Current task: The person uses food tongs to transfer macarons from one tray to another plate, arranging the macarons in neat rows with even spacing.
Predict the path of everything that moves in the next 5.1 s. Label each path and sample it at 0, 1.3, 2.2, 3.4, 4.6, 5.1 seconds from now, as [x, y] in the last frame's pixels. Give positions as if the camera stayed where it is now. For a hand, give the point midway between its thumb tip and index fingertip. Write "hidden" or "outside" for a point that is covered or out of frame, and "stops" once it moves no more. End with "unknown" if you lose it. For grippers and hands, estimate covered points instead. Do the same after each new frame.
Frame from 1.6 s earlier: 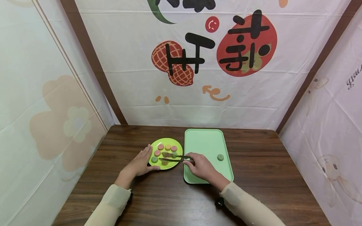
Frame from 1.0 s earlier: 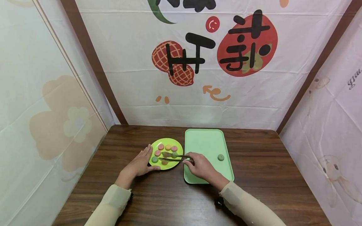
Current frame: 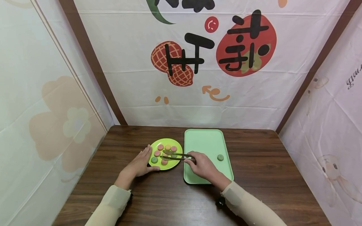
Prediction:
dark green food tongs: [178, 156] [191, 155] [205, 154] [219, 154] [232, 157] [233, 159]
right hand: [177, 159] [190, 158] [204, 158] [218, 159] [231, 161] [232, 163]

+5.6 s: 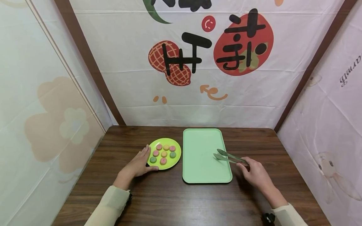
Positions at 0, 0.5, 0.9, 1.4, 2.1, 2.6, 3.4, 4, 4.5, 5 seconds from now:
dark green food tongs: [231, 158] [232, 158] [229, 156] [223, 153] [215, 152] [210, 151] [201, 154] [192, 156] [188, 158] [185, 159]
green macaron: [219, 156] [219, 156] [216, 154] [210, 152] [202, 151] [197, 150] [188, 153] [179, 156] [175, 158] [172, 160]
right hand: [231, 162] [231, 163] [229, 160] [223, 159] [215, 156] [210, 155] [200, 157] [192, 159] [187, 160] [184, 161]

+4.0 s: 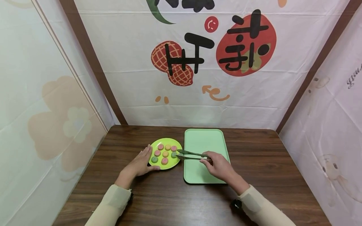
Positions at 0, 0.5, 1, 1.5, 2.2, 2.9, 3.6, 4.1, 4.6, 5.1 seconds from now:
dark green food tongs: [194, 156] [189, 158] [187, 159] [185, 159] [185, 159] [185, 159] [185, 159] [185, 159] [185, 158] [191, 154]
green macaron: [181, 156] [176, 158] [174, 159] stops
right hand: [193, 159] [189, 160] [186, 161] [184, 160] [184, 160] [184, 160] [183, 160] [184, 160] [184, 159] [191, 157]

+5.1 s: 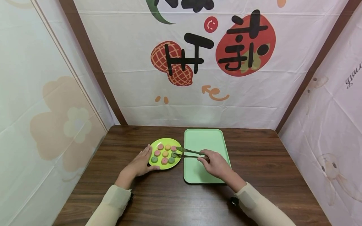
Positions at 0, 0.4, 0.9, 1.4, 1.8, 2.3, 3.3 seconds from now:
dark green food tongs: [191, 154] [201, 151] [215, 149] [230, 149] [240, 149] [246, 151] [245, 154]
right hand: [191, 157] [200, 155] [215, 154] [229, 155] [239, 155] [245, 156] [244, 161]

